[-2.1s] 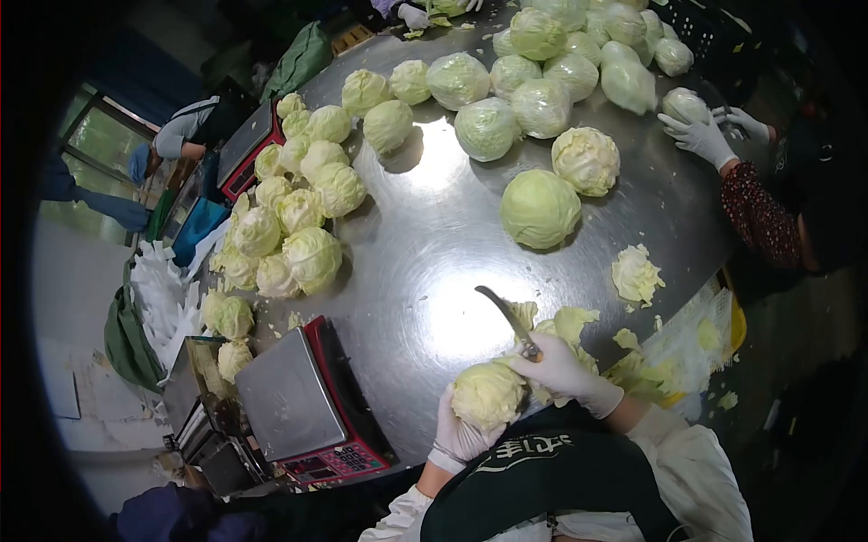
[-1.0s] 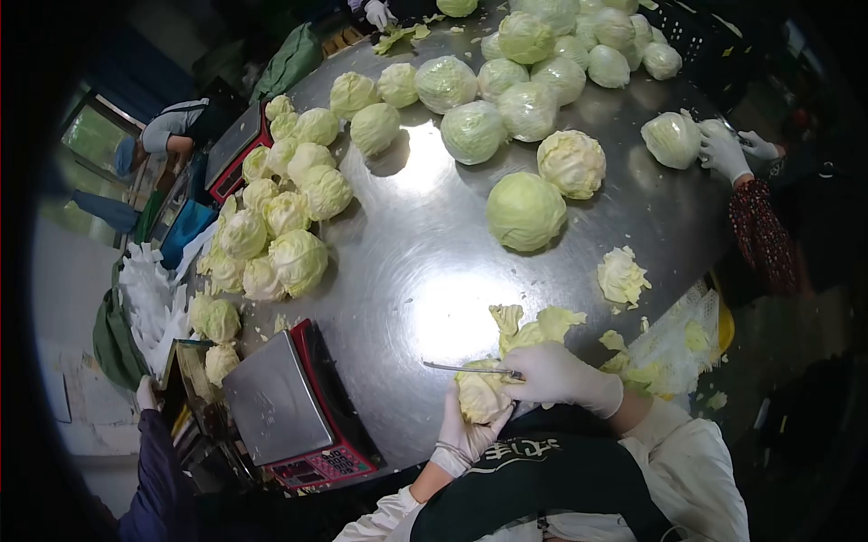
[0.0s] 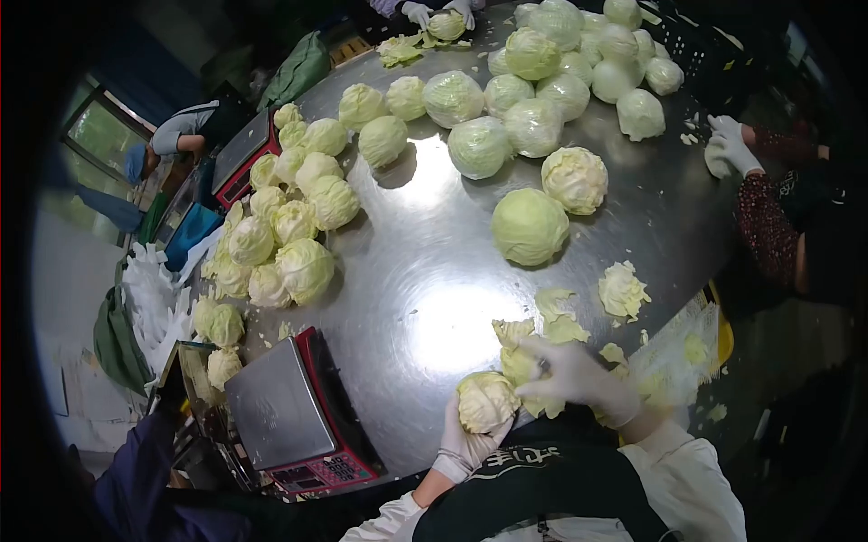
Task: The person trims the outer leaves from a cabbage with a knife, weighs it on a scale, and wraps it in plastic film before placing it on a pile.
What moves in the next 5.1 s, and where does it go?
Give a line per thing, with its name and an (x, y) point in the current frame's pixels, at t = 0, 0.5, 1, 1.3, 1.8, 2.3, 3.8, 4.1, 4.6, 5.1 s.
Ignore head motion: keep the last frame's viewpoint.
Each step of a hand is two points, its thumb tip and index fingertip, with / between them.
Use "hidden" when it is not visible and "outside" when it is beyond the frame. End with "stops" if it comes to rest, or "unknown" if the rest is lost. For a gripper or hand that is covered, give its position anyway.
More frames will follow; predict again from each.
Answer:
curved knife: (522, 348) (566, 338) (512, 394) (489, 351) (599, 343) (624, 324) (456, 362) (469, 345) (464, 359) (536, 314)
small pale cabbage: (487, 402) (415, 367) (239, 322) (241, 316) (247, 311) stops
large green cabbage: (530, 226) (530, 226) (530, 226) (530, 226) (530, 226) (509, 245) (428, 414) (455, 383) (457, 371) (425, 380)
pile of loose cabbage leaves: (540, 355) (540, 355) (540, 355) (540, 370) (635, 376) hidden hidden hidden hidden hidden
left hand: (451, 388)/(490, 385) (369, 371)/(412, 356) (212, 323)/(226, 313) (224, 318)/(238, 318) (459, 243)/(423, 209) (540, 262)/(509, 211) (410, 422)/(391, 391) (470, 394)/(421, 365) (468, 374)/(428, 355) (412, 389)/(391, 368)
right hand: (533, 373)/(535, 345) (551, 384)/(544, 377) (533, 410)/(526, 393) (500, 385)/(500, 354) (600, 371)/(605, 346) (622, 363)/(632, 343) (471, 398)/(469, 388) (488, 381)/(487, 344) (495, 377)/(490, 337) (548, 338)/(543, 333)

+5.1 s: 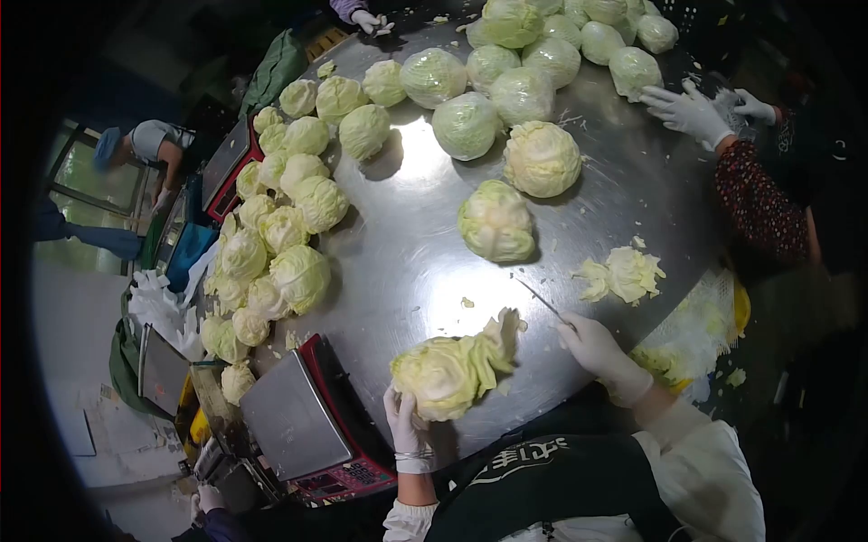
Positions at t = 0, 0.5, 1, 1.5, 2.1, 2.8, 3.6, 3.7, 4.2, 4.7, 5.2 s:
curved knife: (544, 302) (477, 354) (515, 309) (465, 360) (454, 366) (441, 372) (443, 314) (466, 292) (451, 367) (477, 284) (461, 386)
large green cabbage: (435, 378) (468, 374) (466, 376) (468, 372) (456, 386) (447, 378) (473, 393) (467, 401) (468, 396) (473, 397) (466, 415)
large cabbage leaf: hidden hidden hidden hidden (514, 339) (550, 335) stops
left hand: (420, 394)/(398, 372) (483, 399)/(437, 358) (470, 383)/(423, 358) (477, 377)/(445, 345) (457, 412)/(421, 372) (464, 398)/(416, 376) (501, 418)/(452, 379) (494, 426)/(447, 390) (497, 418)/(457, 381) (494, 428)/(460, 393) (484, 444)/(462, 397)
right hand: (558, 328)/(553, 322) (508, 374)/(499, 333) (528, 335)/(524, 314) (502, 372)/(481, 336) (534, 306)/(528, 285) (479, 380)/(467, 348) (475, 336)/(477, 325) (486, 322)/(489, 307) (481, 395)/(487, 370) (496, 343)/(492, 329) (496, 406)/(462, 383)

